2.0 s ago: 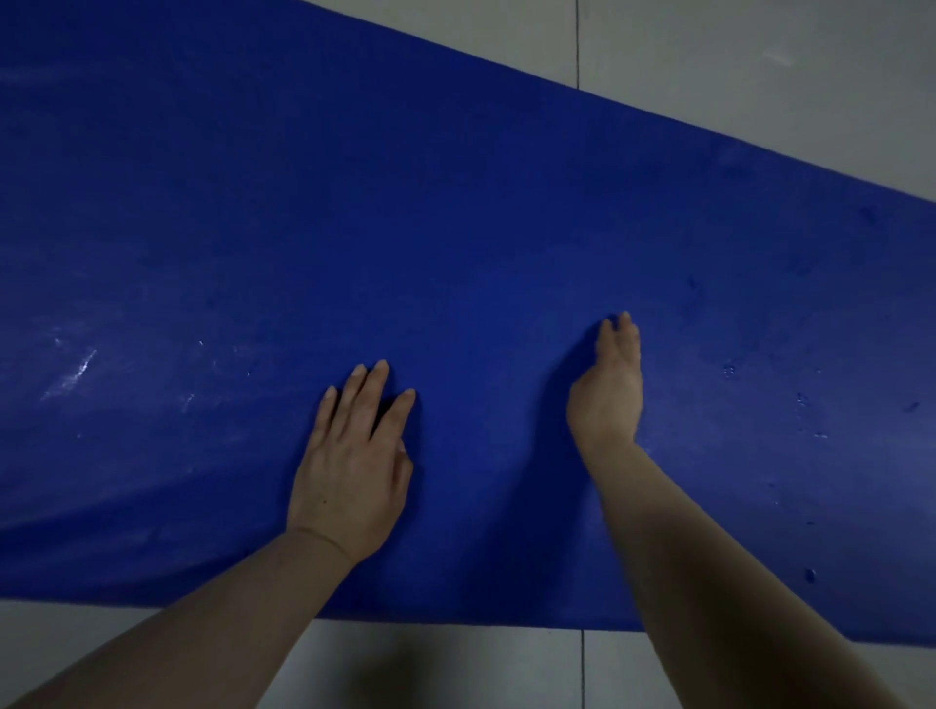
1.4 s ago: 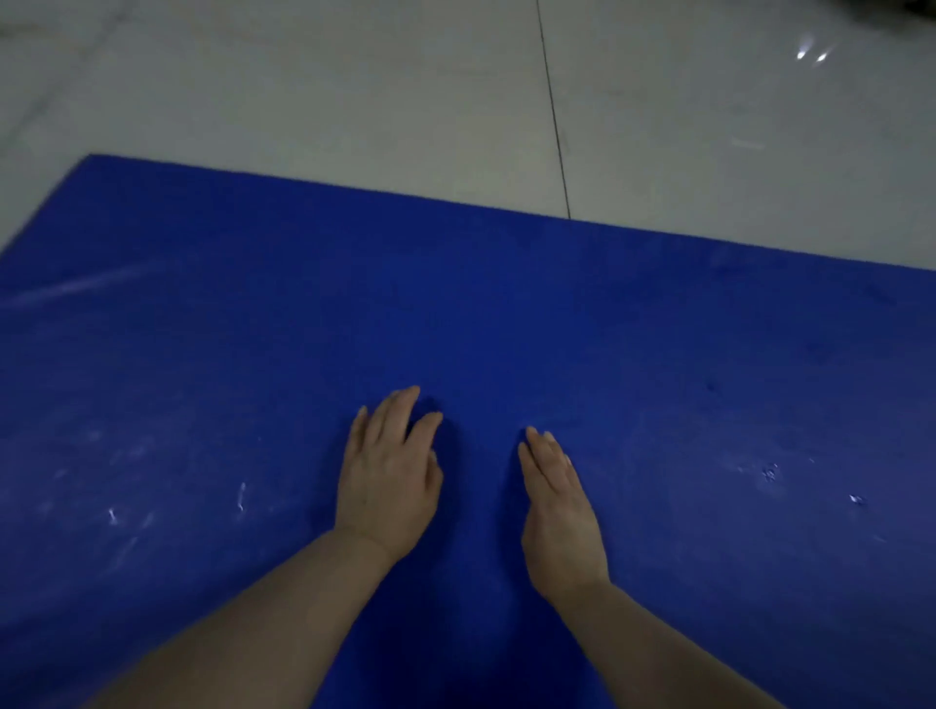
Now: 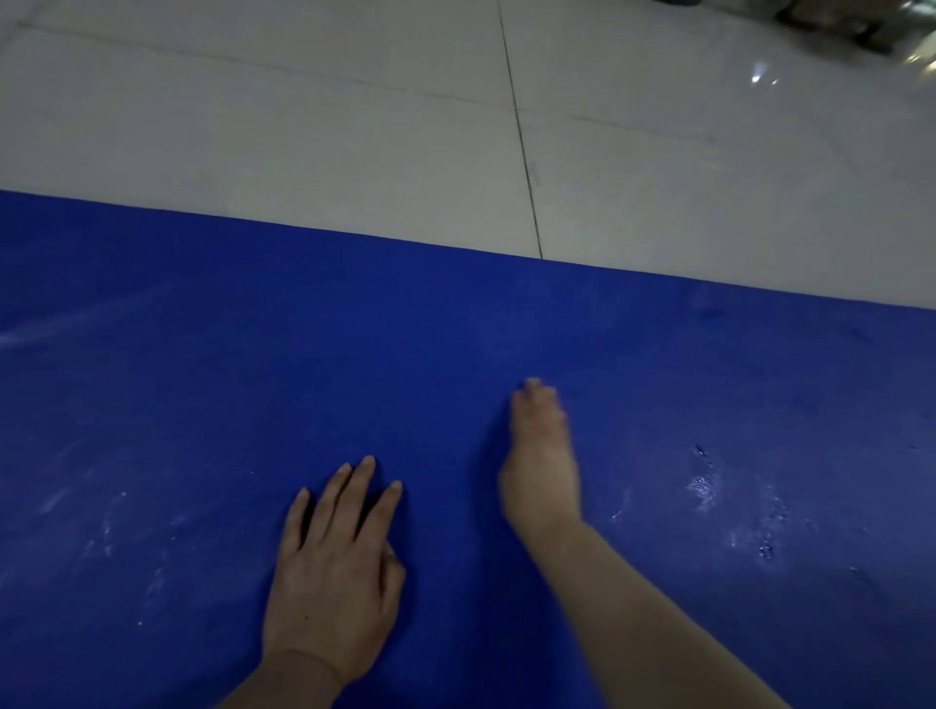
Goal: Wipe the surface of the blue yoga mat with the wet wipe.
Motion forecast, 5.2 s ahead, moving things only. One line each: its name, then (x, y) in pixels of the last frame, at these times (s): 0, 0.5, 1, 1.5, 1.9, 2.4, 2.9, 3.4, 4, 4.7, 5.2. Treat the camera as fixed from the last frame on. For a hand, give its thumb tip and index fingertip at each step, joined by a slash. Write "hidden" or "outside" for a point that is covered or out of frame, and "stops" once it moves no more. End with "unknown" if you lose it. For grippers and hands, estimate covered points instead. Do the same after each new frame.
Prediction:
left hand: (384, 549)/(384, 497) (381, 547)/(388, 495) (379, 548)/(391, 496) (381, 547)/(394, 499) (375, 407)/(369, 377) (375, 405)/(374, 380) (378, 409)/(377, 380) stops
right hand: (526, 437)/(524, 371) (525, 479)/(528, 413) (488, 430)/(482, 364) (495, 403)/(483, 341) (491, 400)/(479, 347) (540, 365)/(547, 310) (483, 338)/(500, 293) (445, 286)/(451, 234) (407, 270)/(389, 222) (511, 275)/(496, 225) (563, 297)/(562, 252)

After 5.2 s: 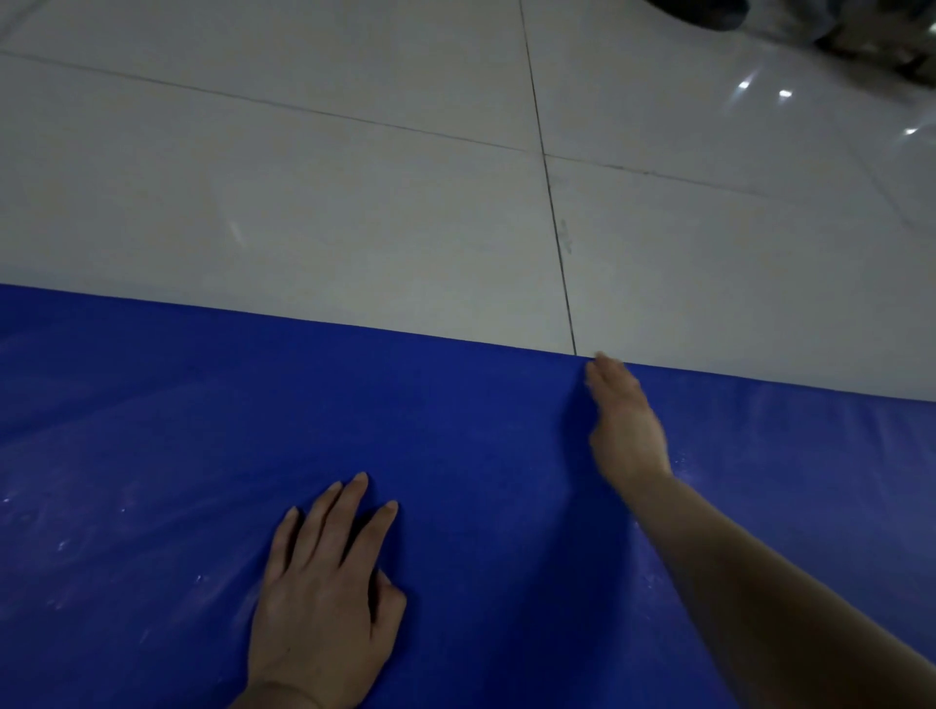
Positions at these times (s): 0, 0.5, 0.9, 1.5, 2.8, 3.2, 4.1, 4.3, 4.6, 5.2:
white wet wipe: hidden (665, 412) (616, 431) hidden (493, 391) (536, 408) (633, 444) (546, 450) (632, 479) (605, 517)
left hand: (380, 577)/(386, 516) (381, 575)/(383, 516) (381, 575)/(383, 516) (379, 573)/(377, 516) (423, 574)/(417, 514) (420, 569)/(413, 514) (415, 559)/(408, 504) stops
right hand: (602, 408)/(602, 352) (674, 449)/(683, 390) (649, 474)/(632, 402) (652, 519)/(660, 443) (524, 419)/(503, 356) (605, 403)/(597, 356) (635, 483)/(640, 421) (540, 518)/(532, 445) (629, 543)/(606, 477) (610, 578)/(611, 492)

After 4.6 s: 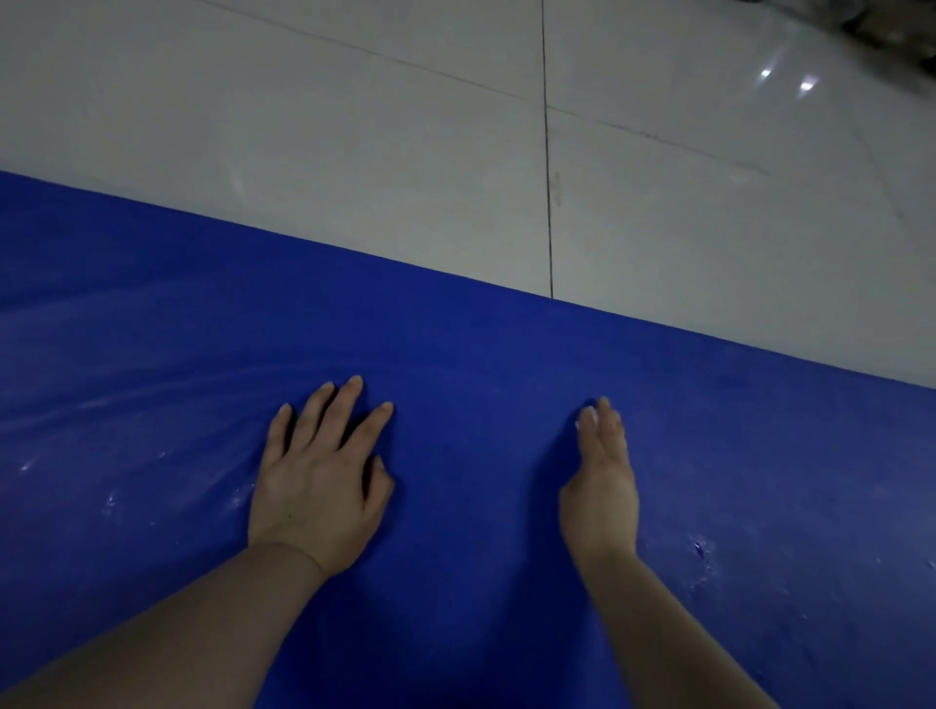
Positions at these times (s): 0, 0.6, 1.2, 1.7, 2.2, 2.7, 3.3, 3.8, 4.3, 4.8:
white wet wipe: (591, 415) (559, 445) (473, 486) hidden hidden hidden hidden hidden hidden hidden
left hand: (373, 459)/(373, 414) (377, 458)/(377, 417) (344, 541)/(362, 485) (347, 540)/(360, 486) (348, 539)/(360, 485) (329, 647)/(356, 576) (329, 648)/(353, 575) (327, 665)/(344, 587) outside/(349, 662) outside/(348, 660)
right hand: (580, 473)/(567, 413) (558, 501)/(567, 422) (474, 552)/(480, 474) (562, 558)/(558, 480) (617, 626)/(619, 527) (456, 652)/(528, 599) outside/(459, 635) outside/(559, 654) outside/(634, 708) outside

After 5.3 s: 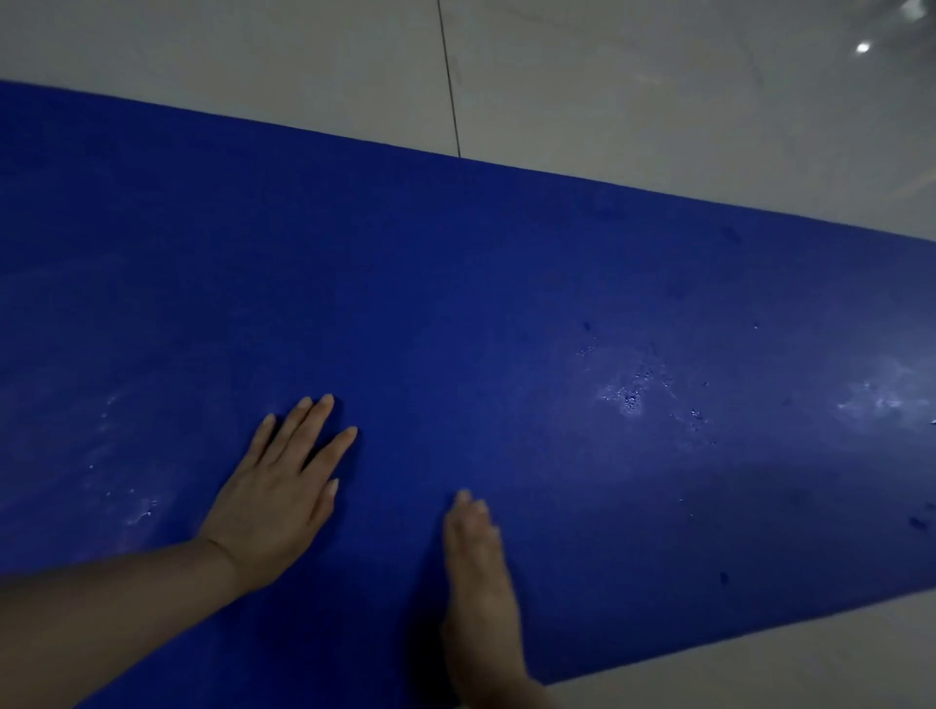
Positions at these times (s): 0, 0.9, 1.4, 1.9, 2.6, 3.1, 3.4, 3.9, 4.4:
left hand: (338, 463)/(339, 430) (347, 494)/(364, 426) (337, 511)/(337, 462) (273, 550)/(274, 497) (260, 587)/(273, 524) (256, 610)/(267, 543) (258, 610)/(268, 547) stops
right hand: (475, 571)/(455, 500) (506, 499)/(509, 429) (504, 483)/(507, 426) (515, 554)/(531, 486) (374, 659)/(369, 566) (328, 692)/(327, 609) (467, 653)/(476, 576) (482, 632)/(491, 552) (518, 601)/(514, 527)

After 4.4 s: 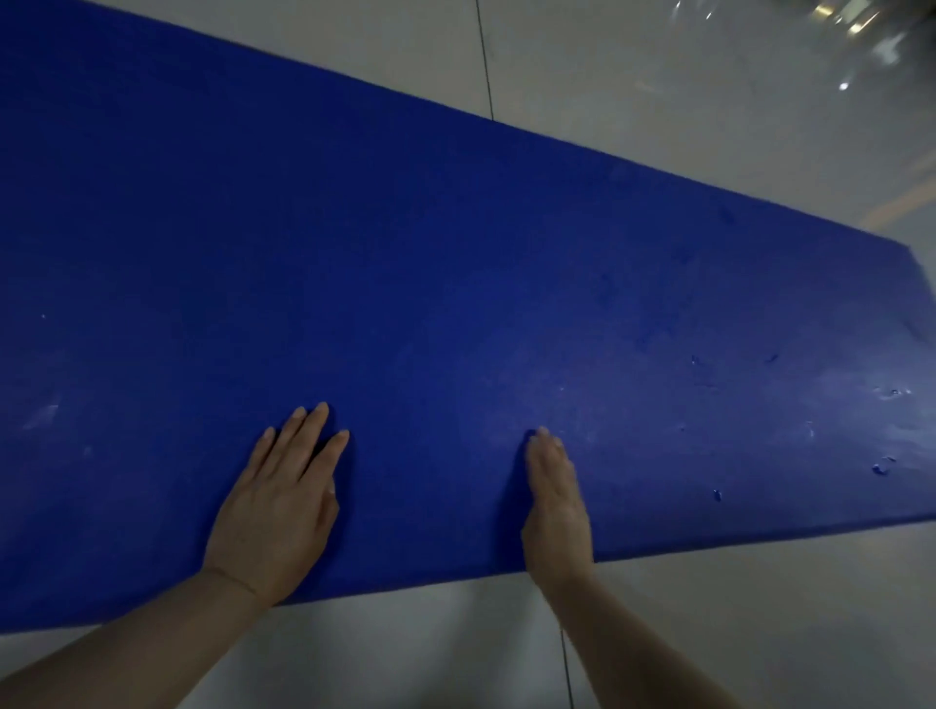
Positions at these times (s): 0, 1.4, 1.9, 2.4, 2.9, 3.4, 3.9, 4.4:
left hand: (322, 478)/(327, 436) (461, 457)/(430, 420) (462, 458)/(431, 421) (462, 459)/(430, 422) (462, 459)/(430, 424) (460, 460)/(429, 423) (472, 431)/(460, 402) (496, 379)/(473, 352)
right hand: (541, 496)/(540, 433) (650, 512)/(641, 435) (640, 484)/(647, 428) (638, 478)/(641, 417) (598, 432)/(605, 382) (532, 421)/(539, 362) (645, 408)/(651, 354) (568, 405)/(556, 347)

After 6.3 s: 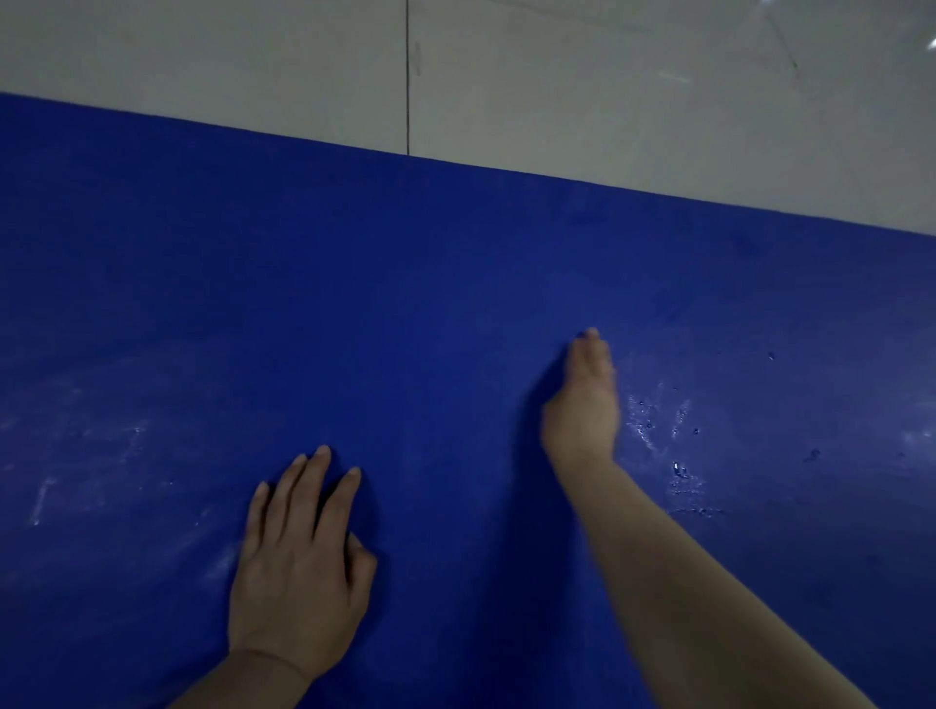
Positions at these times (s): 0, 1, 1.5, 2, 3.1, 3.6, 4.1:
left hand: (350, 536)/(345, 481) (353, 540)/(349, 484) (350, 537)/(347, 487) (313, 422)/(316, 360) (362, 357)/(352, 318) (359, 351)/(351, 318) (356, 348)/(348, 315)
right hand: (558, 389)/(565, 332) (494, 447)/(472, 379) (555, 408)/(566, 338) (556, 408)/(563, 340) (480, 355)/(495, 289) (464, 286)/(473, 224) (498, 318)/(489, 253)

